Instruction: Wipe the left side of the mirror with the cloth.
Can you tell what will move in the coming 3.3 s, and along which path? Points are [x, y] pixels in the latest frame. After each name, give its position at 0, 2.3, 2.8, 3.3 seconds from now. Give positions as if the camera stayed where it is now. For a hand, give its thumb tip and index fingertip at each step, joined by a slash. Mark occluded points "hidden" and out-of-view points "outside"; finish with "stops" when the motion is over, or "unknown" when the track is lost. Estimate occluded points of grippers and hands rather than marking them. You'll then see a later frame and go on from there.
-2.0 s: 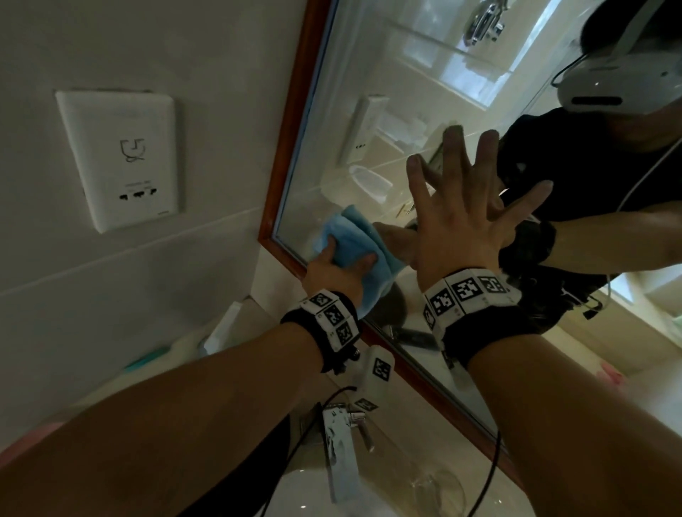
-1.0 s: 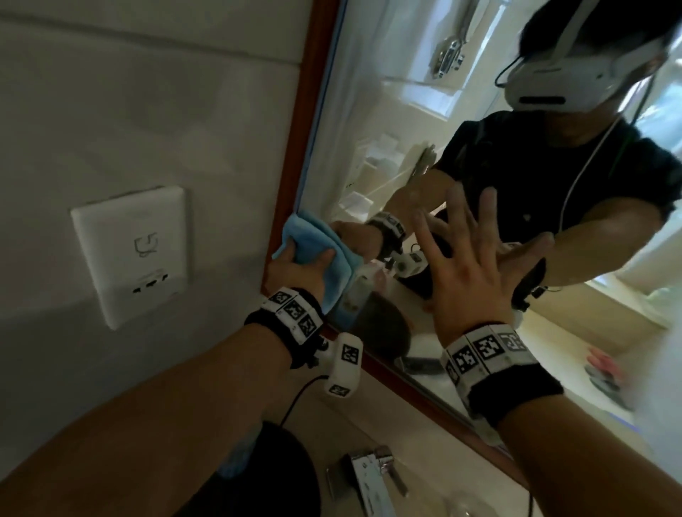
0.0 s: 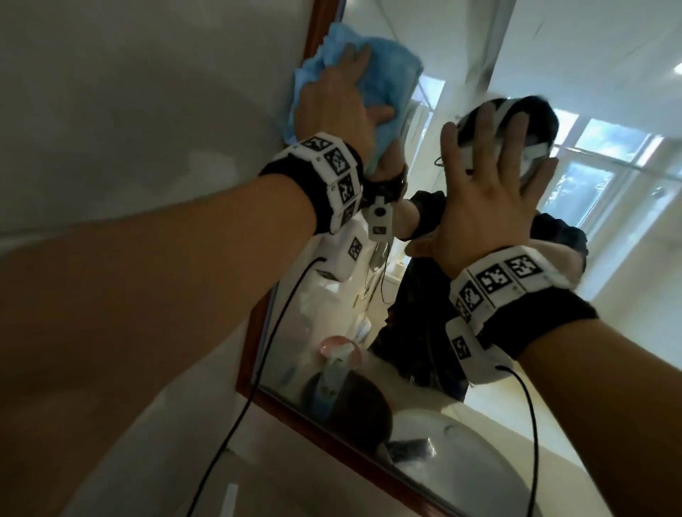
blue cloth: [352, 85] [347, 125] [326, 194] [317, 231]
left hand: [392, 99]/[363, 46] [369, 155]/[350, 83] [348, 218]/[325, 159] [339, 256]/[317, 200]

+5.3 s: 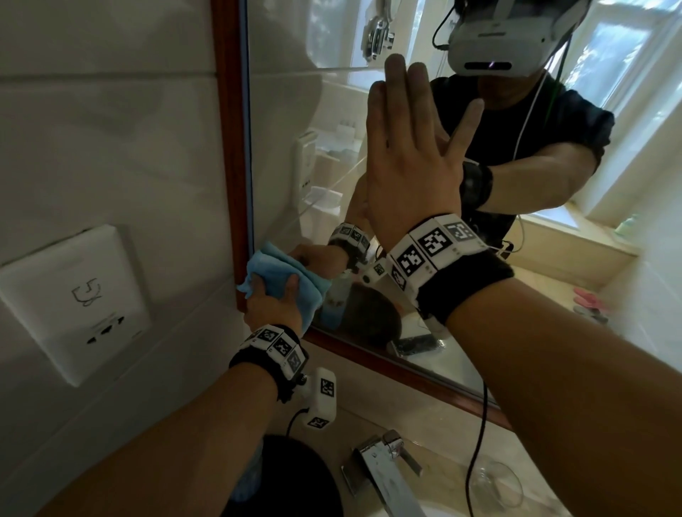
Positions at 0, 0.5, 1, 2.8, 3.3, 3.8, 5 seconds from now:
blue cloth: [282, 286] [300, 304] [334, 318] [277, 208] outside [276, 151] [419, 355]
left hand: [294, 273]/[254, 272] [302, 286]/[284, 301] [338, 299]/[307, 310] [308, 212]/[256, 184] outside [311, 160]/[266, 119] [434, 341]/[386, 340]

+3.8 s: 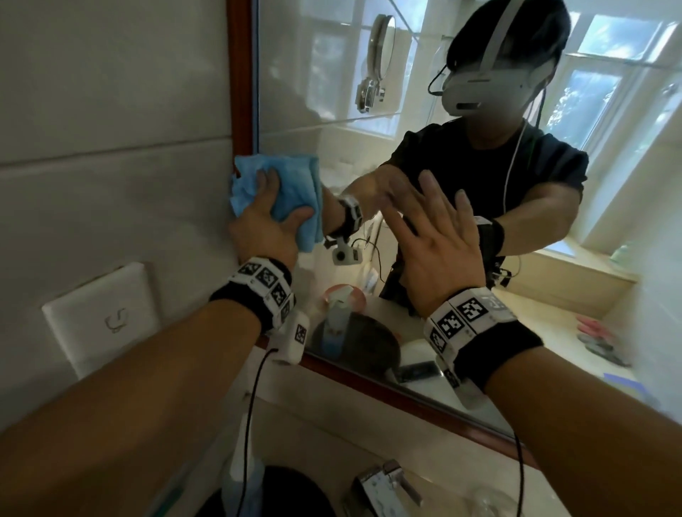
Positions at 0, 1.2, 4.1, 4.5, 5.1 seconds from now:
blue cloth: [279, 196] [413, 380] outside outside outside
left hand: [309, 203]/[271, 170] [426, 365]/[382, 366] outside outside outside
right hand: [381, 266]/[383, 202] [547, 343]/[548, 271] outside outside outside

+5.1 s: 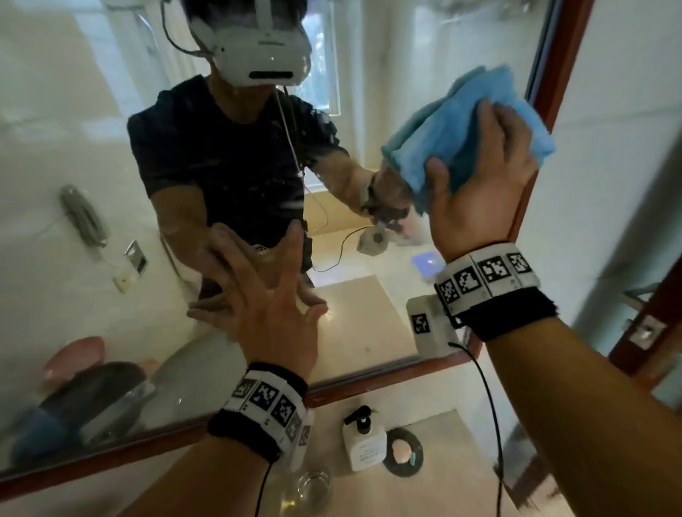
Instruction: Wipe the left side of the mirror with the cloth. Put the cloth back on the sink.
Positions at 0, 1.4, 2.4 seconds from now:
blue cloth: [469, 139] [253, 455] outside
left hand: [332, 312]/[292, 227] [255, 470]/[257, 409] outside
right hand: [434, 163]/[487, 115] [251, 454]/[281, 431] outside

